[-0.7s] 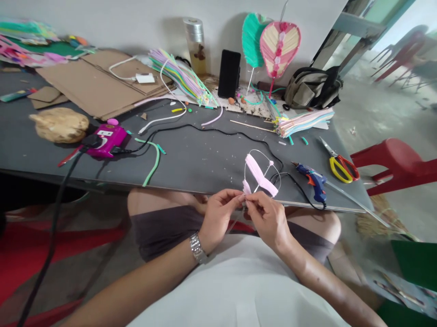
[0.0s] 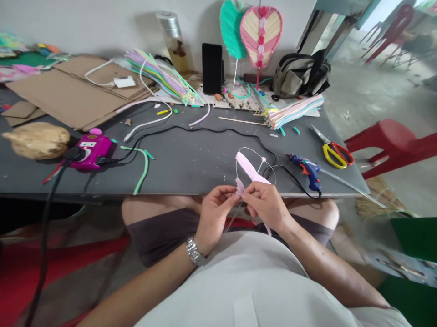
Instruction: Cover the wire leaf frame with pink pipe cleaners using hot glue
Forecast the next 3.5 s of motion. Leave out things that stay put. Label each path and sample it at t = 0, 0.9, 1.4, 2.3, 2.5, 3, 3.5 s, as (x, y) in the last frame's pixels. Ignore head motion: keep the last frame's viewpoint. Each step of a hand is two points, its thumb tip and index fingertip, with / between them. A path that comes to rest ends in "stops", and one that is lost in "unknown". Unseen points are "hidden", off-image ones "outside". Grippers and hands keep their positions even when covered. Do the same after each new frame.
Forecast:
wire leaf frame with pink pipe cleaners: (252, 174) (256, 178) (260, 180) (262, 183) (262, 184) (262, 182) (260, 179)
left hand: (242, 195)/(235, 192) (242, 192)/(240, 196) stops
right hand: (239, 194)/(246, 201) (252, 205)/(247, 210) (253, 210)/(249, 220) (251, 212)/(252, 225) (251, 214)/(252, 227) (252, 214)/(252, 222) (256, 206)/(252, 215)

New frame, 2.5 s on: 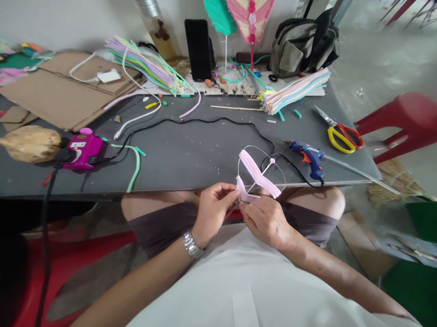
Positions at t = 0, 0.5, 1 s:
right hand: (245, 207)/(247, 220) (247, 207)/(247, 215) (251, 198)/(247, 208)

